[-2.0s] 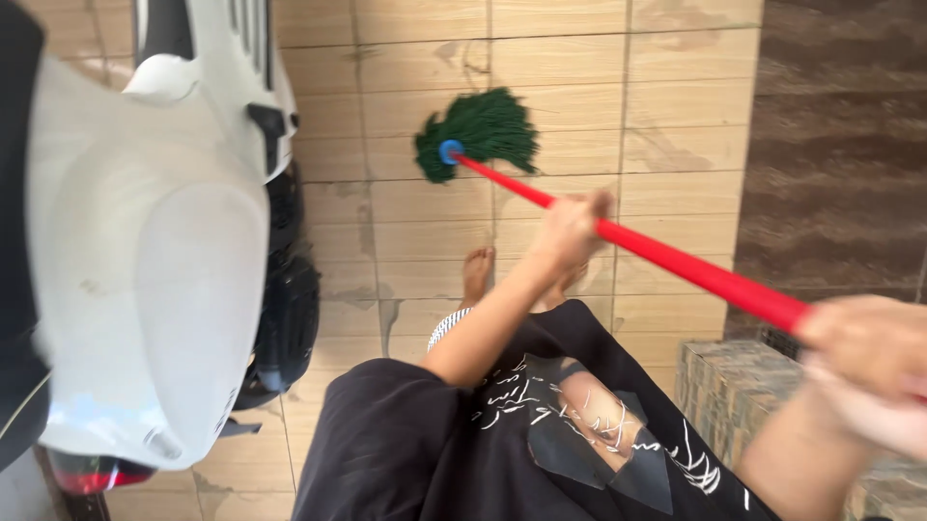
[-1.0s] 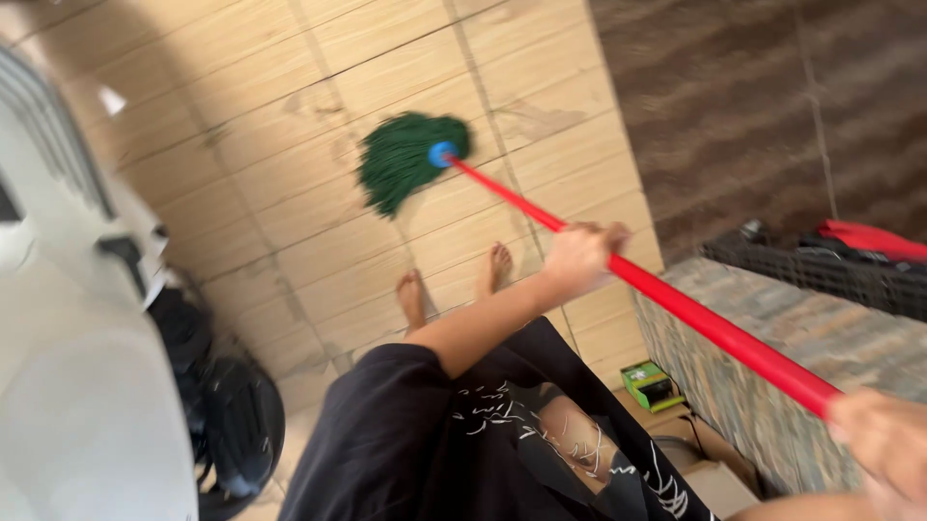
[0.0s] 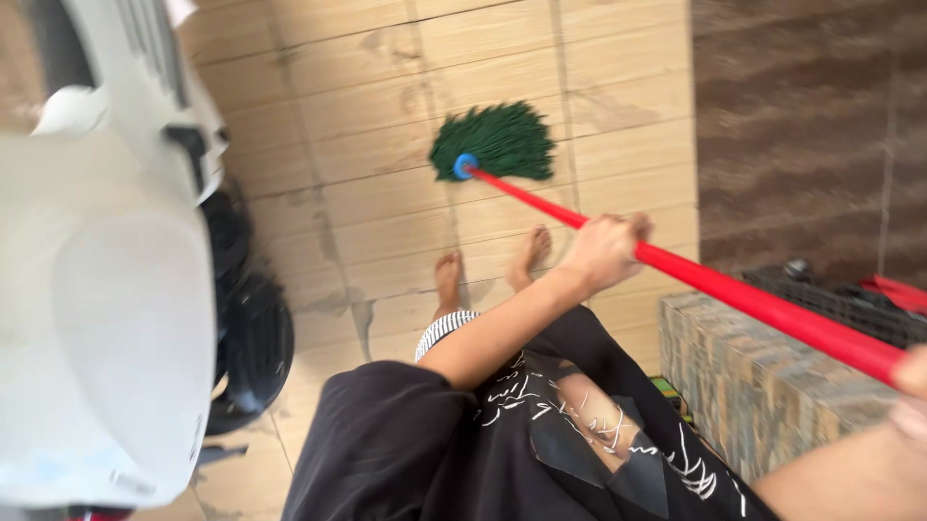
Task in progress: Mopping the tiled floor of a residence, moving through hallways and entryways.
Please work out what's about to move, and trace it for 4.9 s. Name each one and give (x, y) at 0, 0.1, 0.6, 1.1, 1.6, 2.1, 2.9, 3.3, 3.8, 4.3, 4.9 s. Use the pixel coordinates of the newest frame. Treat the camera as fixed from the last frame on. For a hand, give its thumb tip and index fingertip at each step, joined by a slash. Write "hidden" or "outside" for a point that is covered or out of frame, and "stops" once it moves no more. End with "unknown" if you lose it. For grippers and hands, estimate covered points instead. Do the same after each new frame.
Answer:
red-handled mop with green strings: (584, 224) (504, 238) (273, 293) (559, 274) (842, 294) (651, 300) (328, 377) (596, 388) (785, 415) (574, 412) (338, 507)
left hand: (645, 240)/(641, 228) (567, 256)/(562, 236) (325, 254)/(322, 262) (587, 288)/(592, 277) (832, 317)/(818, 314) (700, 318)/(697, 314) (373, 327)/(369, 337) (628, 386)/(630, 379) (786, 429)/(783, 426) (623, 432)/(621, 421) (392, 424)/(386, 432)
right hand: (922, 411)/(912, 415) (855, 414)/(845, 416) (377, 409)/(397, 399) outside/(819, 504) outside outside (455, 519)/(472, 515) outside outside outside outside

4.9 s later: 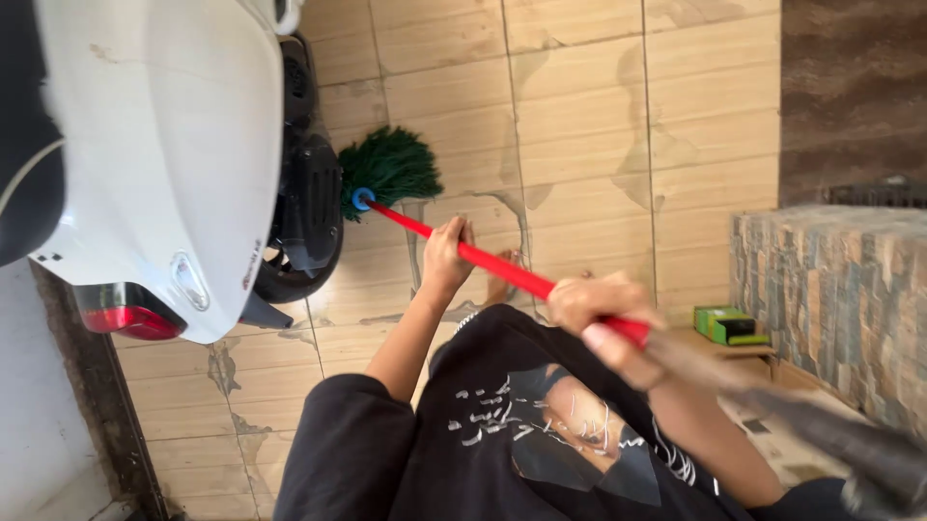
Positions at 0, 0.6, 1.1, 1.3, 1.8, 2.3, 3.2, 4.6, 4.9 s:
red-handled mop with green strings: (435, 236) (831, 307) (817, 322) (692, 312) (418, 370) (316, 494) outside outside outside
left hand: (475, 226)/(468, 232) (860, 341)/(853, 337) (835, 364)/(836, 358) (733, 340)/(733, 331) (486, 335)/(479, 339) (377, 416)/(375, 421) (127, 452)/(120, 449) outside outside
right hand: (600, 348)/(596, 342) outside outside outside outside outside outside outside outside

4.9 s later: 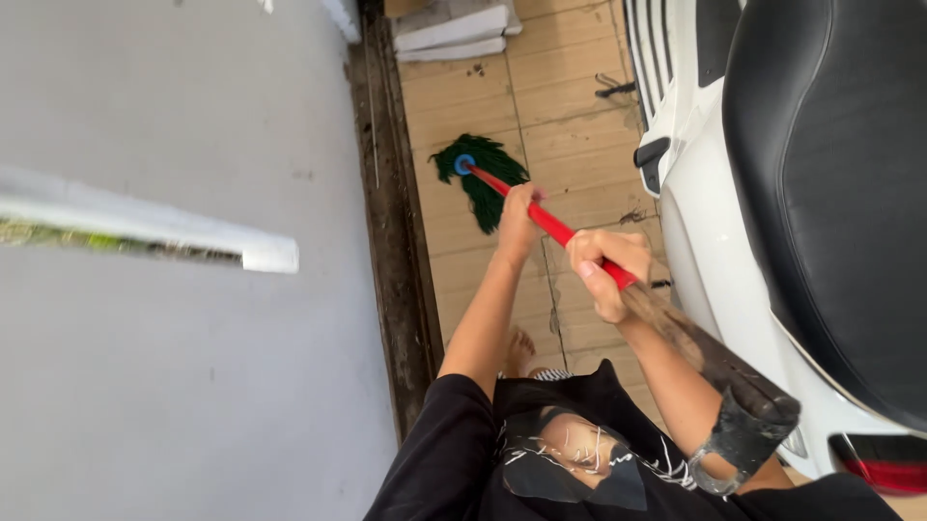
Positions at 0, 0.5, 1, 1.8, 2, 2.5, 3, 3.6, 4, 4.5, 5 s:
red-handled mop with green strings: (521, 203) (510, 74) (599, 72) outside (602, 69) (525, 89) (651, 222) (571, 236) (547, 259) (722, 442) (593, 449)
left hand: (543, 211)/(541, 199) (548, 123)/(556, 109) (610, 149)/(629, 133) (583, 88)/(600, 49) (602, 135)/(620, 112) (545, 155)/(536, 154) (647, 275)/(651, 273) (581, 297)/(582, 289) (560, 292)/(558, 294) (705, 470)/(706, 467) (604, 464)/(598, 461)
right hand: (584, 268)/(599, 276) (591, 118)/(590, 123) (669, 142)/(667, 144) (618, 61)/(620, 67) (635, 152)/(633, 168) (592, 183)/(597, 199) (711, 392)/(711, 415) (690, 423)/(679, 439) (659, 434)/(657, 459) outside outside

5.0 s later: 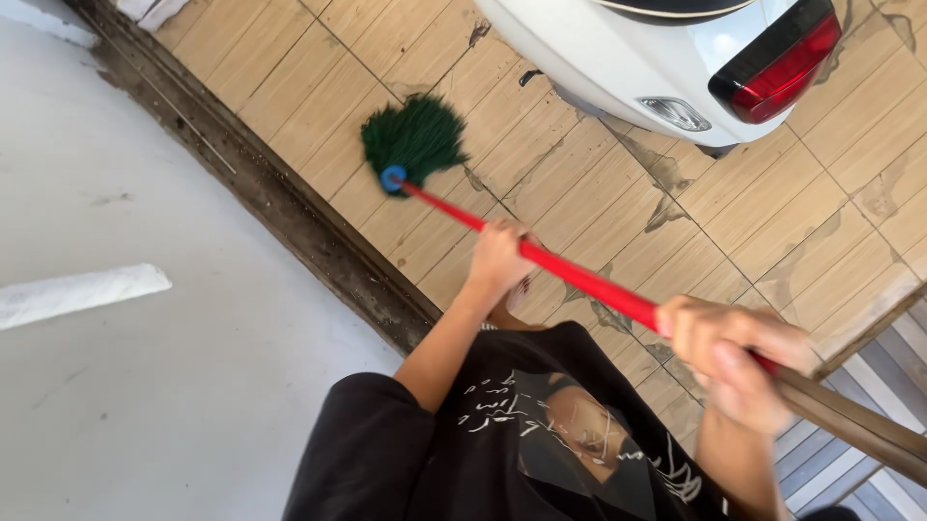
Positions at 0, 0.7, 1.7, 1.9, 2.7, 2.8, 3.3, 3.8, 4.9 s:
red-handled mop with green strings: (485, 229) (698, 227) (615, 338) (682, 320) outside outside (861, 337) outside outside
left hand: (535, 246)/(528, 247) (713, 253)/(711, 249) (619, 304)/(613, 308) (674, 292)/(669, 294) outside outside (823, 302)/(802, 315) outside outside
right hand: (725, 354)/(726, 373) outside outside outside outside outside outside outside outside

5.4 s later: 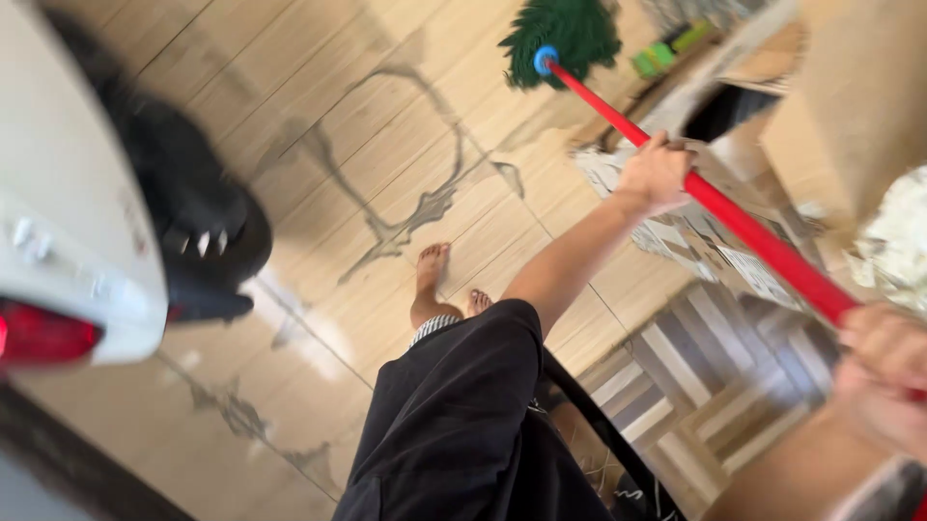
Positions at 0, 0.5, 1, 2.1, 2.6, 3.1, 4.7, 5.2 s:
red-handled mop with green strings: (646, 143) (434, 271) outside (563, 336) (658, 287) (466, 380) (639, 455) (671, 411)
left hand: (691, 183)/(694, 165) (500, 264)/(487, 260) (227, 469)/(226, 473) (616, 347)/(615, 344) (698, 286)/(699, 274) (522, 395)/(510, 387) (678, 452)/(676, 449) (713, 429)/(708, 425)
right hand: (897, 366)/(891, 385) (705, 309)/(735, 291) outside outside outside unknown

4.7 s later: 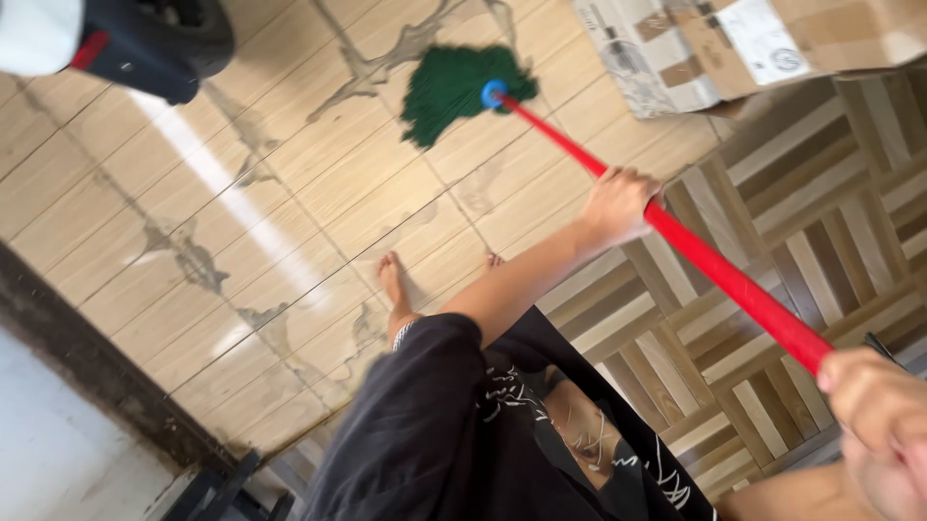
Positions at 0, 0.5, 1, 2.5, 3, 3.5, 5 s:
red-handled mop with green strings: (605, 174) (649, 164) (368, 291) (650, 289) (692, 252) (404, 399) (686, 367)
left hand: (653, 212)/(650, 209) (694, 193)/(689, 192) (444, 273)/(436, 270) (689, 308)/(686, 303) (737, 283)/(737, 277) (472, 359)/(466, 352) (717, 365)/(715, 356)
right hand: (901, 440)/(887, 457) outside/(922, 393) (576, 398)/(619, 380) outside outside (634, 516)/(672, 509) outside

